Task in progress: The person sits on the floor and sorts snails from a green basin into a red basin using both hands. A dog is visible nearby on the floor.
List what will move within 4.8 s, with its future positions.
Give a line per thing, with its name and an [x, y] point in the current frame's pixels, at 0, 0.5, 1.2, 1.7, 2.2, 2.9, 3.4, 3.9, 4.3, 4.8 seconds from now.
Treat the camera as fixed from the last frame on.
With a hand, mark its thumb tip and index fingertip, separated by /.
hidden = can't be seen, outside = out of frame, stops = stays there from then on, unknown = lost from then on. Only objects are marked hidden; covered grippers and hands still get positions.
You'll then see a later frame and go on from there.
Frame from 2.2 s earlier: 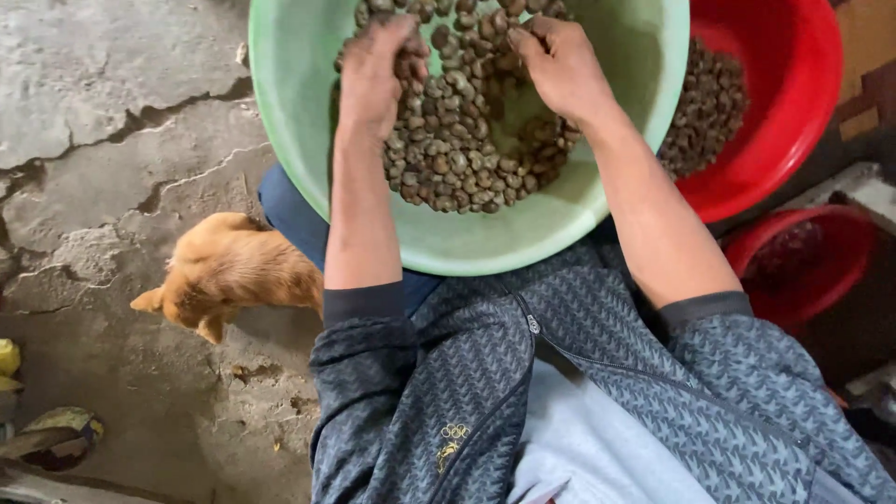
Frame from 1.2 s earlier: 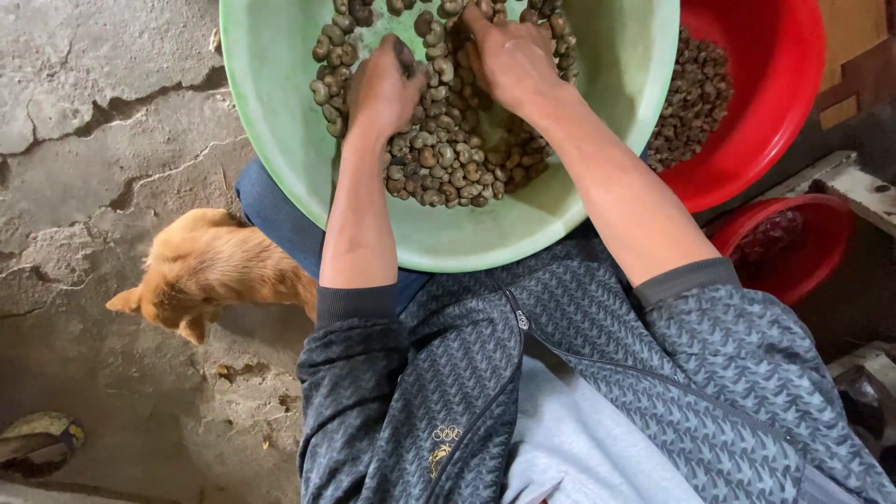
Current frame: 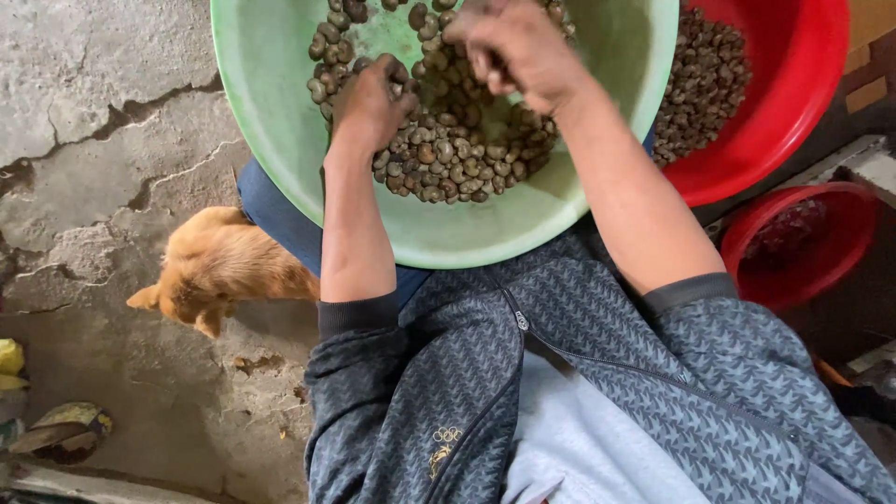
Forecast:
handful of snails: hidden hidden hidden hidden hidden hidden [438, 122] [431, 103] [587, 43] [717, 104]
left hand: [409, 102]/[398, 82] [417, 100]/[398, 80] [352, 20]/[375, 39] [428, 85]/[405, 45] [411, 54]/[395, 58] [380, 39]/[388, 52] [406, 38]/[411, 49] [404, 50]/[411, 46] [368, 107]/[336, 82] [380, 120]/[365, 95]
right hand: [457, 36]/[459, 39] [473, 20]/[461, 16] [465, 68]/[469, 53] outside/[485, 21] [465, 53]/[454, 17] [489, 73]/[471, 22] [435, 74]/[426, 94] [437, 45]/[430, 69] outside/[579, 7] [760, 78]/[725, 77]

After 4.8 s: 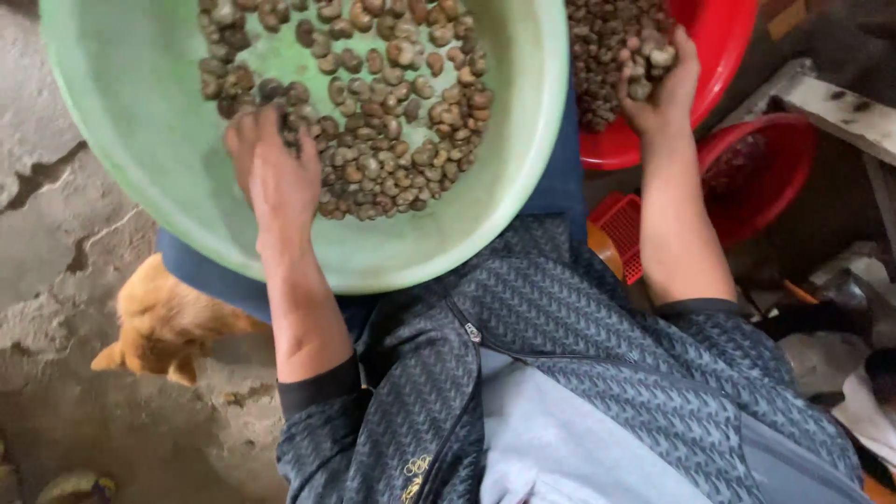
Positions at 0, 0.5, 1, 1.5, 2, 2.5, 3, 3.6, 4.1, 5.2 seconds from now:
left hand: [302, 134]/[279, 109] [291, 144]/[273, 130] [249, 118]/[237, 105] [245, 117]/[219, 101] [287, 138]/[283, 108] [280, 109]/[262, 91] [286, 102]/[279, 95] [323, 140]/[304, 118] [265, 120]/[280, 109] [347, 137]/[331, 112]
right hand: [685, 28]/[651, 31] [688, 10]/outside [359, 171]/[330, 160] [318, 136]/[280, 70] [387, 77]/[357, 17] [354, 101]/[346, 87] outside [320, 120]/[314, 99] [344, 116]/[332, 94] [385, 132]/[376, 95]

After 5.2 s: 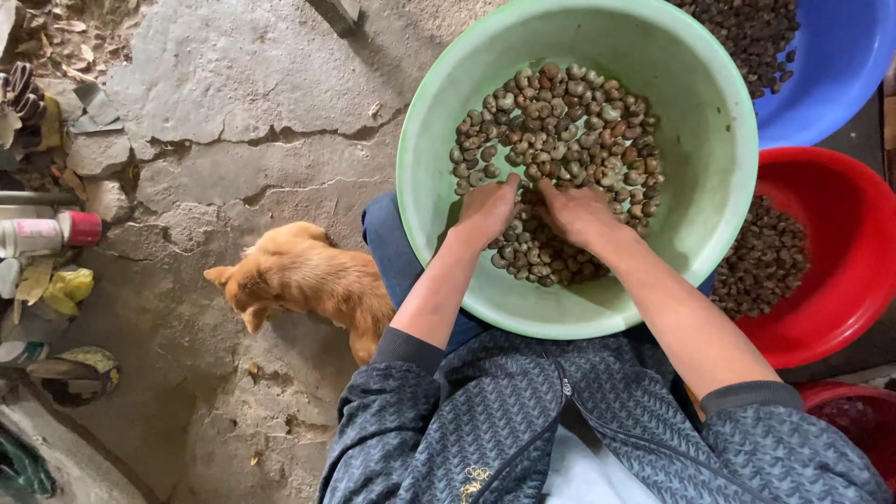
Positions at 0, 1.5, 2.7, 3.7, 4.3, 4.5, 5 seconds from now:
handful of snails: hidden hidden hidden hidden [579, 193] [554, 191] [565, 192]
left hand: [513, 201]/[511, 180] [517, 186]/[504, 183] [533, 207]/[527, 185] [530, 216]/[527, 195] [542, 190]/[533, 186] [556, 192]/[539, 184] [553, 167]/[544, 149]
right hand: [546, 210]/[550, 184] [565, 199]/[570, 178] [560, 220]/[562, 191] [560, 218]/[566, 196] [589, 149]/[568, 177] [568, 147]/[539, 190] [575, 143]/[570, 179]

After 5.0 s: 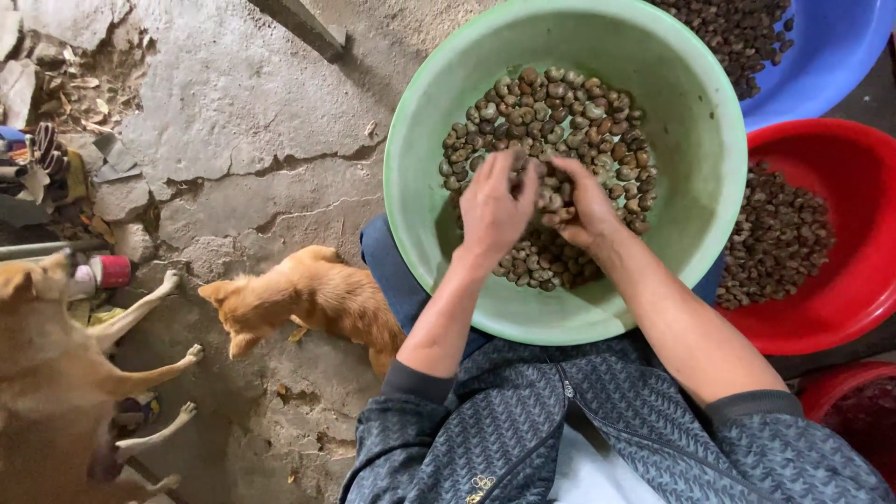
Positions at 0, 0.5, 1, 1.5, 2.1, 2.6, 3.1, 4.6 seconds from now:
handful of snails: [549, 192] [827, 192] [790, 254] hidden hidden hidden hidden hidden
left hand: [533, 169]/[523, 152] [521, 205]/[532, 174] [515, 197]/[522, 171] [517, 197]/[520, 180] [506, 162]/[521, 166] [521, 196]/[519, 180] [526, 203]/[521, 188] [511, 161]/[507, 162]
right hand: [555, 142]/[555, 178] [873, 162]/[835, 165] [820, 234]/[800, 235] [805, 164]/[847, 131] [563, 194]/[561, 182] [564, 193]/[558, 183] [562, 195]/[558, 177] [546, 170]/[535, 139]

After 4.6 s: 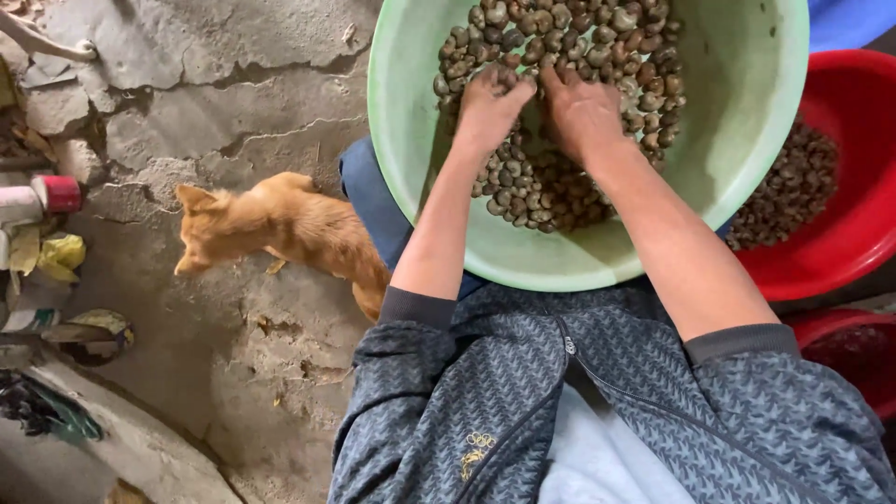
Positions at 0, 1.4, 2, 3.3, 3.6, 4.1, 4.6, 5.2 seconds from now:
handful of snails: hidden hidden hidden hidden hidden [552, 138] [588, 102] [850, 184]
left hand: [525, 86]/[519, 88] [511, 94]/[518, 122] [526, 92]/[521, 95] [528, 112]/[511, 112] [536, 98]/[523, 105] [543, 87]/[538, 93] [530, 79]/[528, 59] [615, 96]/[621, 37]
right hand: [561, 100]/[551, 61] [573, 115]/[567, 96] [560, 99]/[575, 82] [554, 157]/[561, 127] [555, 154]/[553, 128] [547, 95]/[541, 114] [612, 55]/[576, 81] outside/[878, 159]

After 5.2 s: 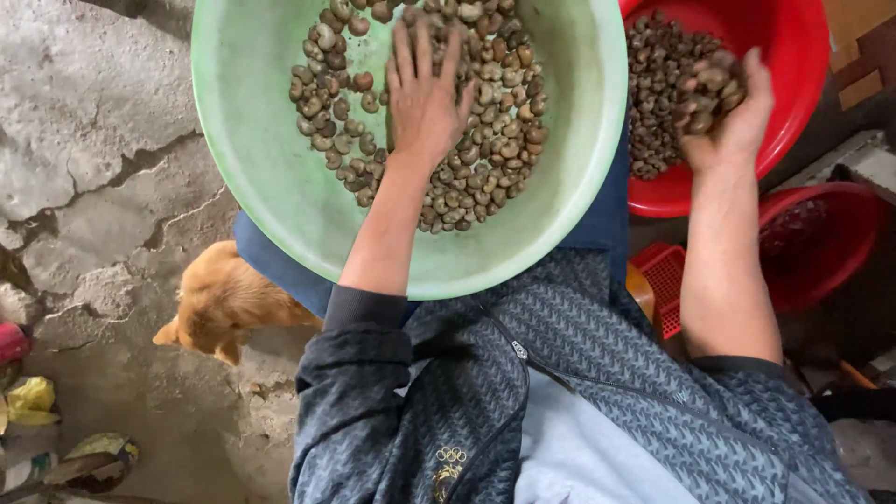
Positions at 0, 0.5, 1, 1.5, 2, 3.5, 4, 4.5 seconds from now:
handful of snails: [711, 92] [672, 105] hidden hidden hidden hidden hidden hidden
left hand: [471, 80]/[450, 23] [365, 113]/[363, 96] [376, 114]/[376, 94] [312, 78]/[321, 64] [376, 124]/[363, 134] [354, 94]/[360, 96] [379, 125]/[367, 112] [356, 95]/[366, 76]
right hand: [757, 55]/[726, 60] [697, 85]/[700, 80] [507, 51]/[497, 34] [412, 89]/[391, 73] [427, 40]/[414, 33] [413, 54]/[413, 12] [434, 18]/[423, 25] [437, 90]/[428, 70]

